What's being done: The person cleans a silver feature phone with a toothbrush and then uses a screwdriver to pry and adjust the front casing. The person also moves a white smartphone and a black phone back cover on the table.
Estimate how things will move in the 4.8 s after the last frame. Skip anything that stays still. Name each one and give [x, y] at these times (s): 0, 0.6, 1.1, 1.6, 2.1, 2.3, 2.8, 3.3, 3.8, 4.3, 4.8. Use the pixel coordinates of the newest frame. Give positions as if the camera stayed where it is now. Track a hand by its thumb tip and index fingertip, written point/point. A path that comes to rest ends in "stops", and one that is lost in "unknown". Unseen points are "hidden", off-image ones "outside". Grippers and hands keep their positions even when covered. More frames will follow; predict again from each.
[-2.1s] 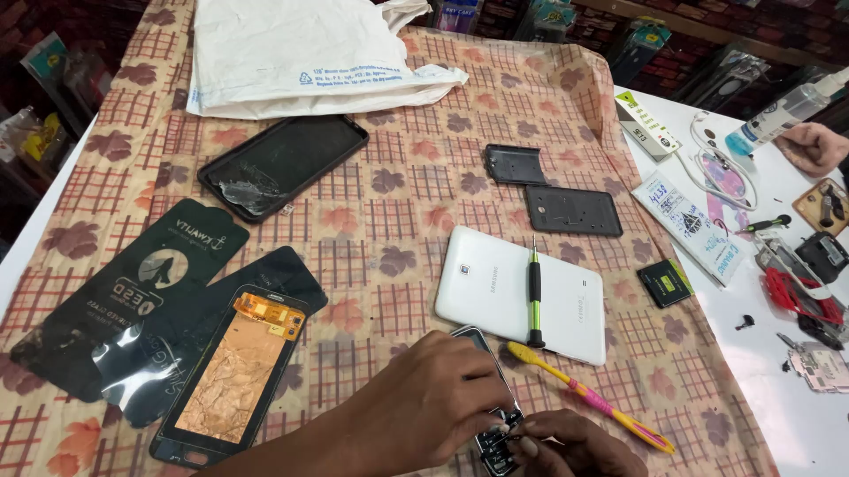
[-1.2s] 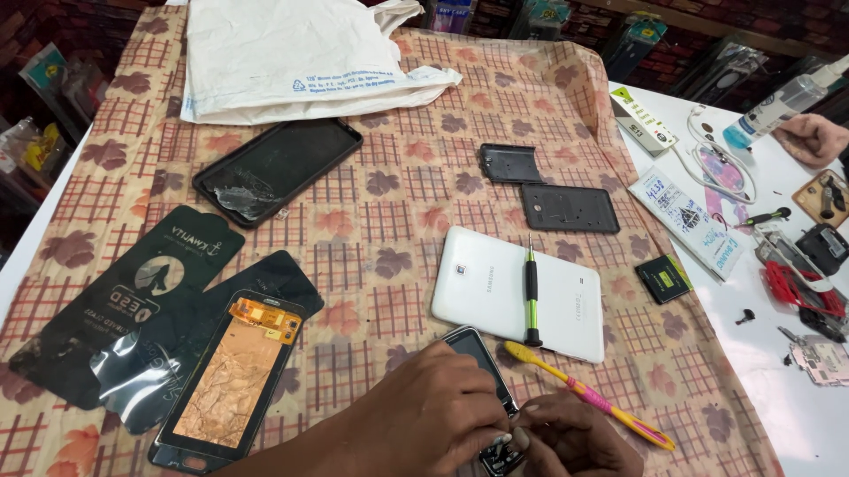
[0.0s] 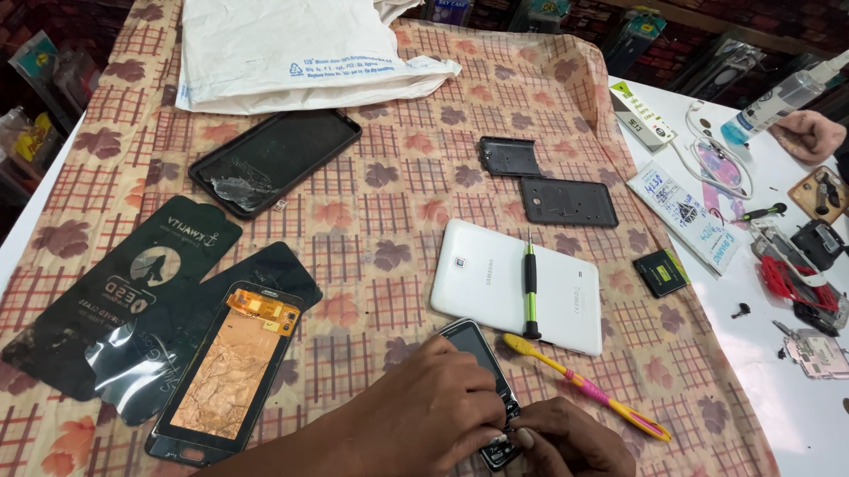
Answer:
left hand: [494, 446]/[484, 430] [497, 435]/[488, 422] [492, 387]/[488, 372] [486, 386]/[483, 368] [485, 390]/[484, 364] [480, 398]/[488, 355] [470, 406]/[479, 365] [468, 402]/[478, 328] [476, 410]/[469, 324] stops
right hand: [526, 432]/[519, 424] [539, 424]/[529, 410] [541, 450]/[538, 421] [555, 436]/[547, 428] [528, 458]/[530, 447] [520, 457]/[526, 447] [513, 453]/[516, 441] outside/[521, 457] [510, 458]/[534, 442] [530, 470]/[529, 447] [512, 464]/[516, 450]

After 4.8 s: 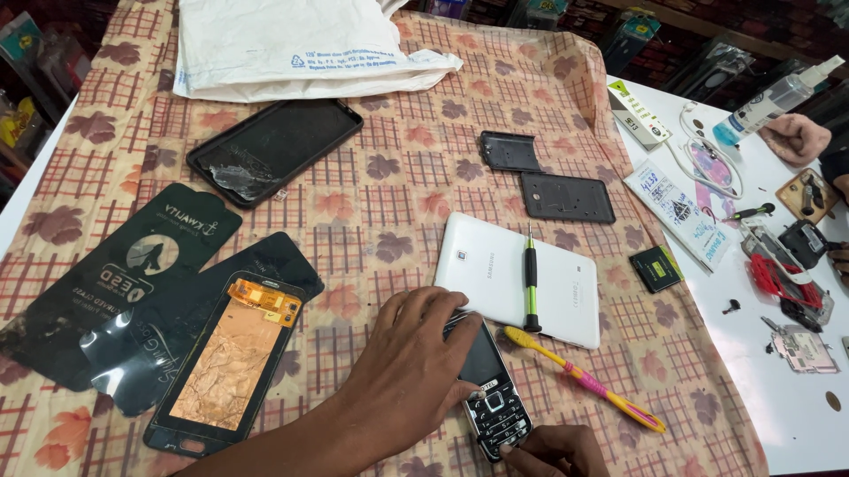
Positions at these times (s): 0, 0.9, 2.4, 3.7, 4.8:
left hand: [476, 399]/[470, 318] [471, 400]/[468, 325] [474, 446]/[476, 320] stops

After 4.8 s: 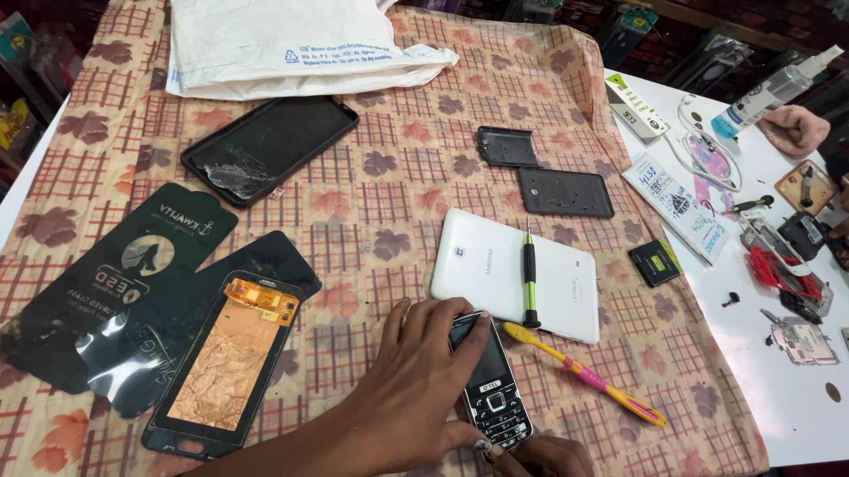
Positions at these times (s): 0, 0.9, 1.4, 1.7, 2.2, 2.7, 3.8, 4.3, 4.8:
green and black screwdriver: [529, 276] [529, 276] [529, 276] [529, 276] [529, 276] [522, 281] [572, 357] [578, 375] [568, 393]
left hand: [478, 444]/[478, 321] [500, 419]/[486, 407] unknown
right hand: [498, 446]/[514, 442] [600, 412]/[593, 393] [474, 428]/[465, 399] [497, 417]/[487, 383] [550, 366]/[554, 320] [537, 279]/[507, 253] [550, 385]/[544, 369] [554, 403]/[550, 386] [549, 419]/[549, 408]

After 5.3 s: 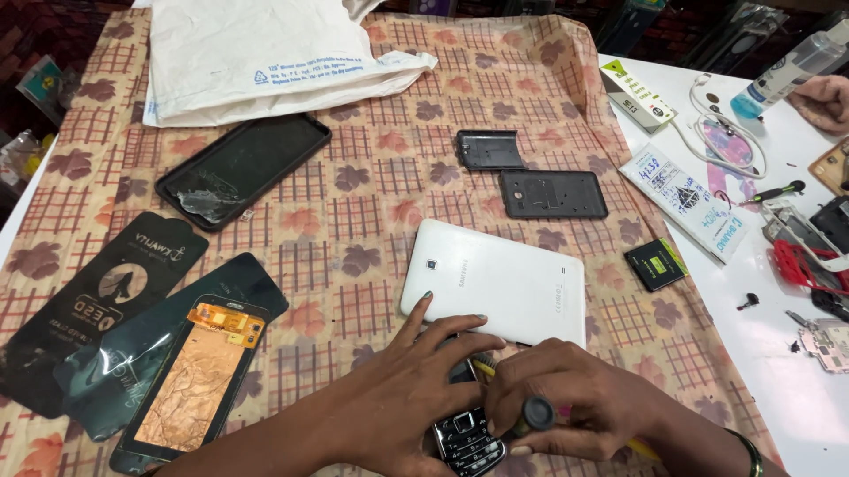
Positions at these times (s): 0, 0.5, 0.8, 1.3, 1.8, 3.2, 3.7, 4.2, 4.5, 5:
green and black screwdriver: [521, 425] [525, 438] [520, 417] [529, 415] [525, 421] [529, 415] [554, 411] [543, 423] [543, 443] [545, 448]
left hand: outside/[476, 405] outside/[481, 405] outside/[484, 409] outside/[479, 415] [445, 473]/[477, 411] [444, 466]/[481, 407] [450, 463]/[486, 404] [442, 468]/[482, 400] stops
right hand: [517, 448]/[513, 433] [516, 462]/[522, 441] [512, 445]/[518, 429] [518, 451]/[514, 425] [514, 456]/[510, 434] [527, 463]/[521, 429] [538, 433]/[534, 433] [521, 449]/[521, 439] [511, 468]/[507, 454] [511, 473]/[508, 454]

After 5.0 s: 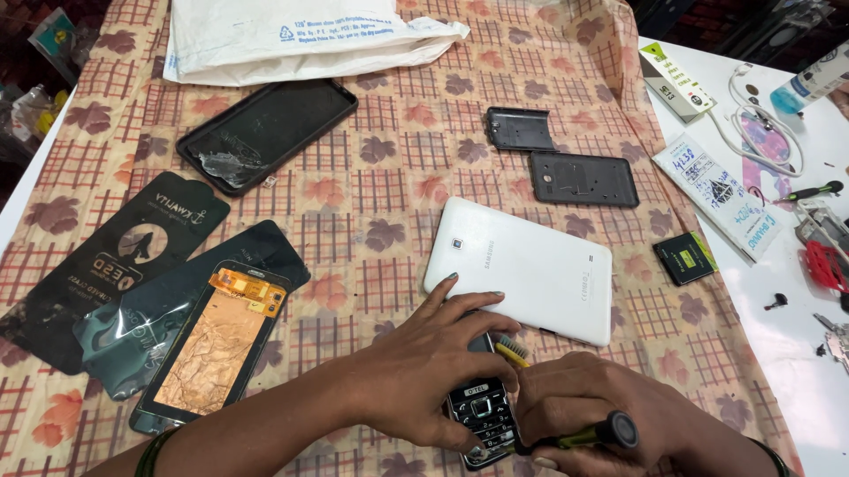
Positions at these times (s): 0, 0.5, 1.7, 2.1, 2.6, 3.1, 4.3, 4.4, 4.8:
green and black screwdriver: [574, 439] [578, 445] [580, 427] [584, 418] [556, 289] [531, 316] [549, 350] stops
yellow and pink toothbrush: [513, 355] [513, 355] [513, 355] [513, 355] [513, 355] [513, 355] [513, 355] [591, 422] [627, 451]
left hand: [459, 451]/[500, 391] [458, 453]/[501, 392] [459, 453]/[504, 389] [458, 451]/[502, 387] [464, 456]/[505, 391] [442, 457]/[506, 367] [488, 465]/[423, 331] [497, 463]/[423, 333] outside/[440, 328]
right hand: [537, 461]/[534, 442] [530, 465]/[535, 443] [544, 448]/[541, 434] [547, 438]/[555, 424] [546, 321]/[550, 281] [531, 340]/[545, 318] [579, 406]/[592, 388] [572, 402]/[586, 383] [536, 412]/[538, 389]

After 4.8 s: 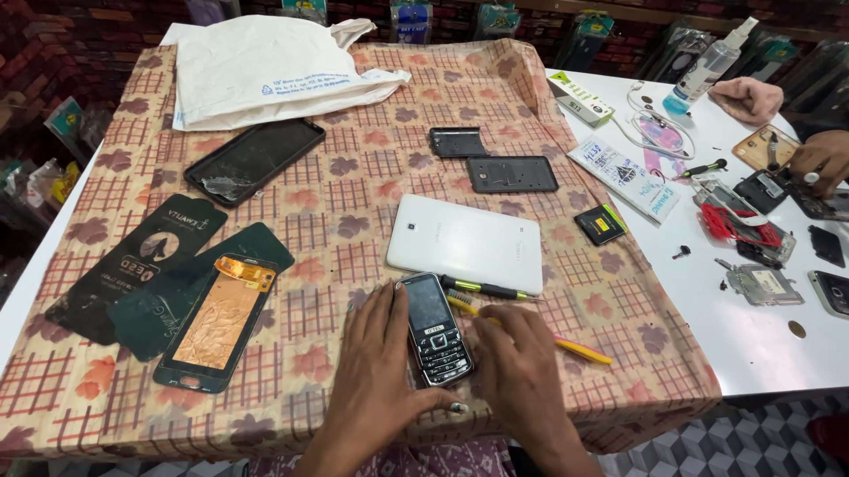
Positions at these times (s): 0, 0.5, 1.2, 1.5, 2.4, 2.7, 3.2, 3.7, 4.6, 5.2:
silver and black feature phone: [434, 329] [439, 331] [442, 313] [447, 299] [454, 303] [462, 304] stops
green and black screwdriver: [486, 289] [486, 289] [488, 264] [488, 252] [503, 233] [495, 245] [498, 245] [501, 245] [523, 288] [513, 297]
yellow and pink toothbrush: [535, 333] [538, 352] [533, 293] [539, 282] [522, 257] [515, 258] [516, 274] [524, 283] stops
white Samsung tablet: [466, 245] [466, 245] [465, 239] [466, 227] [467, 205] stops
left hand: [459, 406]/[397, 283] [446, 345]/[419, 294] [441, 324]/[431, 281] [450, 311]/[440, 274] [458, 317]/[443, 281] [462, 318]/[438, 273] [493, 352]/[426, 266] [479, 357]/[430, 274] stops
right hand: [480, 340]/[479, 320] [474, 345]/[463, 315] [494, 297]/[458, 289] [489, 284]/[459, 277] [531, 306]/[526, 280] [534, 294]/[534, 257] [528, 302]/[530, 270] [543, 296]/[542, 283] [549, 307]/[549, 285] [531, 321]/[524, 303]

